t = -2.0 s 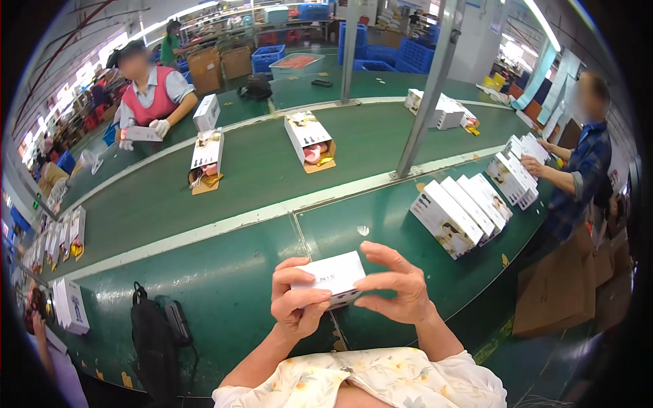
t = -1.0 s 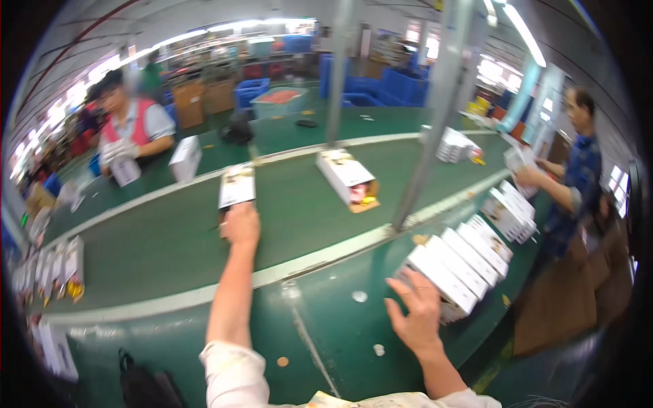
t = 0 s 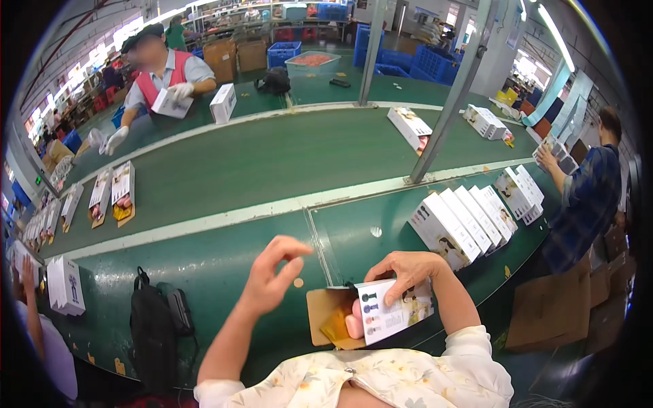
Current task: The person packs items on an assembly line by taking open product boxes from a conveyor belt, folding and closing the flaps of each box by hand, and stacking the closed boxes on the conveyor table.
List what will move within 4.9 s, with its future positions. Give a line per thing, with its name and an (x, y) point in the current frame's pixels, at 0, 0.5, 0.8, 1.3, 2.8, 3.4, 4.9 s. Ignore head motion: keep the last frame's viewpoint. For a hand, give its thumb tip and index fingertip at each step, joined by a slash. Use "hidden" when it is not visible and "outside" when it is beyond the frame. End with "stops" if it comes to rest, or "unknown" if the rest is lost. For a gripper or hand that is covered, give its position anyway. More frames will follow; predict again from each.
white product box: (386, 309) (392, 315) (377, 295) (336, 262) (353, 290) (344, 292) (378, 261)
left hand: (302, 268)/(311, 256) (336, 290)/(338, 288) (318, 275)/(316, 271) (268, 272)/(268, 244) (338, 290)/(340, 277) (328, 306)/(332, 285) (344, 216)/(342, 208)
right hand: (383, 307)/(368, 290) (390, 315)/(375, 299) (377, 296)/(368, 277) (346, 278)/(353, 243) (374, 307)/(365, 283) (366, 301)/(358, 290) (392, 277)/(404, 235)

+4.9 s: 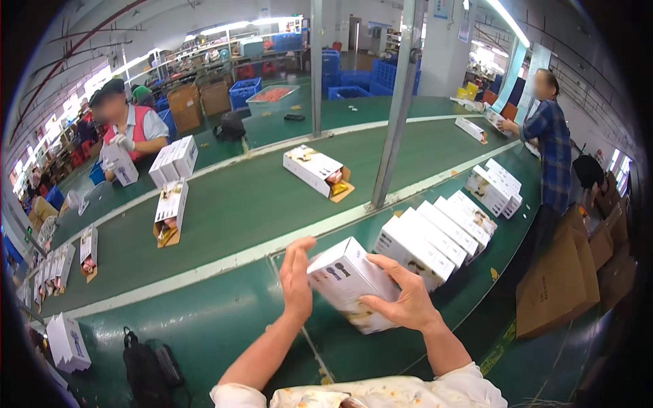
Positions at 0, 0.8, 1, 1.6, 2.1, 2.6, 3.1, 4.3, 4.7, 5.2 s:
white product box: (354, 286) (386, 256) (396, 260) (371, 292) stops
white product box: (317, 171) (313, 172) (283, 208) (271, 326) (270, 347) (245, 356) (206, 363) (353, 291) (405, 267) (370, 307)
white product box: (89, 253) (89, 253) (89, 253) (89, 253) (89, 253) (89, 253) (89, 253) (173, 226) (152, 328) (179, 359)
left hand: (311, 251)/(310, 244) (288, 168)/(288, 166) (266, 177)/(267, 176) (193, 307)/(202, 262) (261, 312)/(259, 300) (256, 322)/(264, 324) (268, 357)/(234, 330) (155, 230)/(157, 227) (139, 289)/(148, 282) (112, 339)/(120, 308)
right hand: (365, 299)/(368, 260) (390, 274)/(387, 255) (378, 275)/(379, 245) (283, 325)/(286, 274) (302, 308)/(289, 287) (289, 339)/(269, 326) (271, 357)/(247, 346) (381, 297)/(365, 269) (383, 261)/(387, 220) (196, 352)/(205, 309)

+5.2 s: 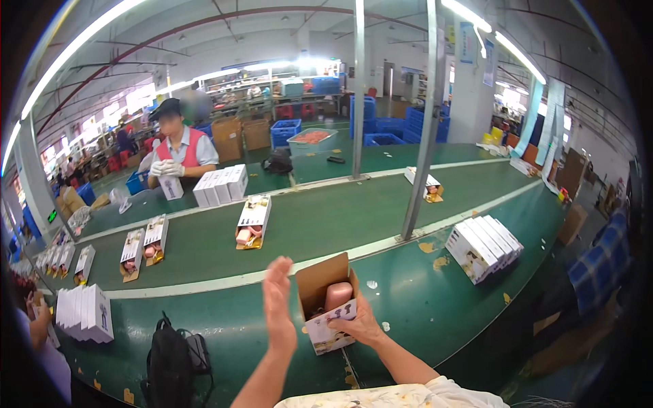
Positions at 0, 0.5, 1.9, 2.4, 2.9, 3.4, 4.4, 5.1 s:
white product box: (330, 311) (328, 323) (423, 278) (433, 299) stops
white product box: (253, 221) (253, 221) (253, 221) (276, 208) (104, 327) (61, 357) hidden hidden
left hand: (281, 286)/(289, 262) (307, 312)/(315, 307) (310, 235)/(297, 224) (287, 217)/(291, 216) (261, 289)/(274, 290) (236, 364)/(234, 337) (143, 361)/(123, 345) (73, 347)/(80, 330)
right hand: (334, 312)/(340, 280) (344, 320)/(338, 310) (417, 282)/(415, 246) (378, 298)/(377, 274) (266, 337)/(281, 282) (237, 361)/(263, 322) (196, 351)/(189, 333) (140, 369)/(132, 342)

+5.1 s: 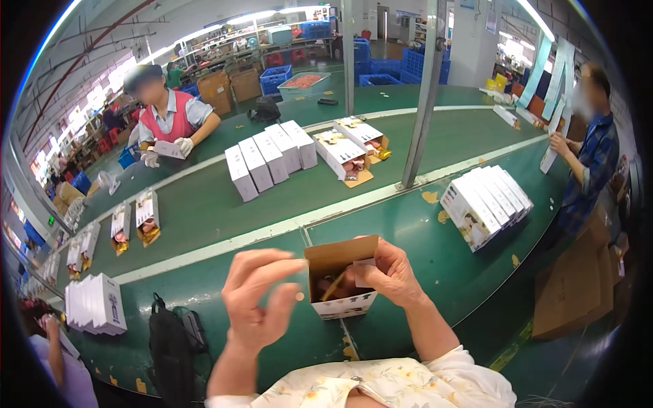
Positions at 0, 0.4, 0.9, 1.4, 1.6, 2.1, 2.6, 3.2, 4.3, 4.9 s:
white product box: (342, 283) (305, 298) (260, 318) (226, 336) (215, 336) (167, 346) (138, 345) (161, 329) (386, 253) (386, 253)
white product box: (147, 216) (147, 216) (147, 216) (147, 216) (147, 216) (147, 216) (147, 216) (147, 216) (124, 356) (108, 342)
left hand: (301, 286)/(298, 261) (284, 315)/(255, 274) (245, 322)/(243, 325) (213, 339)/(214, 334) (170, 324)/(168, 300) (182, 332)/(178, 325) (155, 351)/(149, 327) (151, 293)/(146, 265) (101, 324)/(111, 328) (90, 335)/(88, 335)
right hand: (358, 269)/(349, 244) (325, 284)/(313, 257) (277, 309)/(264, 285) (253, 321)/(239, 302) (237, 326)/(223, 308) (188, 366)/(168, 345) (158, 356)/(143, 341) (171, 335)/(167, 295) (118, 353)/(114, 315) (110, 357)/(104, 325)

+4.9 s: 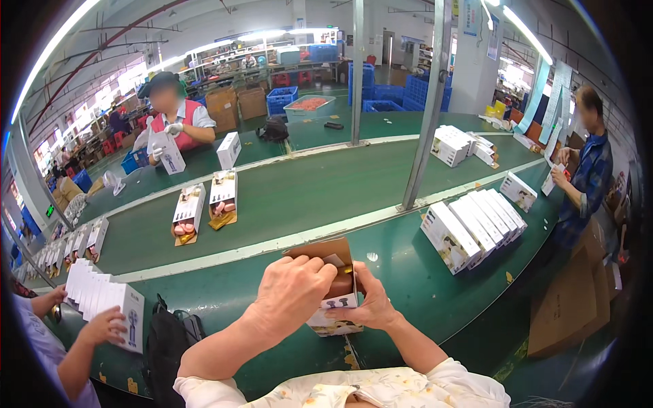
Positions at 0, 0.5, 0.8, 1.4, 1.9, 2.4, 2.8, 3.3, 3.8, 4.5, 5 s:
white product box: (331, 292) (323, 302) (305, 313) (239, 326) (192, 334) (162, 331) (206, 310) (363, 292) stops
white product box: (188, 213) (188, 213) (188, 213) (188, 213) (188, 213) (188, 213) (188, 213) (198, 214) (109, 333) (73, 323) (73, 323)
left hand: (318, 282)/(321, 280) (279, 297)/(300, 269) (285, 302)/(287, 296) (238, 320)/(235, 318) (203, 354)/(192, 318) (172, 351)/(164, 343) (189, 257)/(184, 241) (189, 221)/(191, 222) (109, 299)/(117, 303) (71, 312)/(64, 302) (62, 314)/(62, 310)
right hand: (328, 313)/(338, 265) (362, 273)/(335, 251) (321, 307)/(312, 294) (257, 331)/(239, 316) (210, 342)/(192, 329) (175, 353)/(161, 338) (219, 319)/(213, 286) (197, 322)/(189, 306) (125, 335)/(133, 301) (94, 334)/(100, 312) (82, 333)/(89, 312)

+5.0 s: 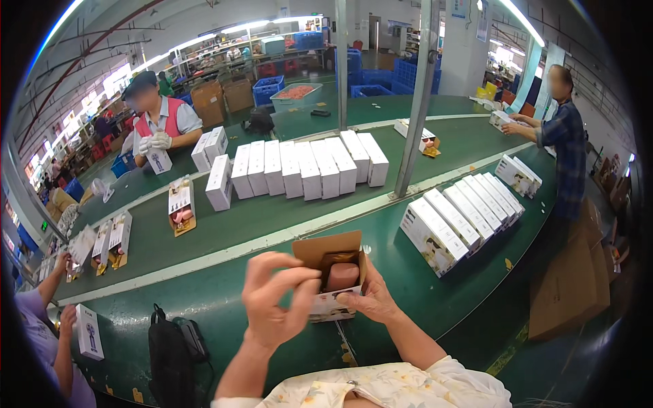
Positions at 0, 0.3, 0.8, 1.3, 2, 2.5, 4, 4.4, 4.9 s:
white product box: (332, 283) (312, 294) (273, 312) (240, 321) (201, 326) (260, 311) (241, 308) stops
white product box: (182, 205) (182, 205) (182, 205) (182, 205) (182, 205) (182, 205) (129, 331) (110, 339) (95, 337)
left hand: (305, 280)/(306, 270) (271, 292)/(281, 267) (243, 305)/(241, 301) (211, 329)/(205, 314) (171, 338)/(161, 325) (189, 228)/(174, 215) (89, 318)/(99, 308) (89, 324)/(88, 320) (85, 330)/(83, 324)
right hand: (336, 296)/(341, 256) (334, 272)/(319, 249) (271, 327)/(256, 312) (228, 332)/(208, 322) (181, 352)/(162, 325) (223, 320)/(209, 285) (113, 323)/(119, 302) (91, 339)/(83, 330) (83, 340)/(75, 329)

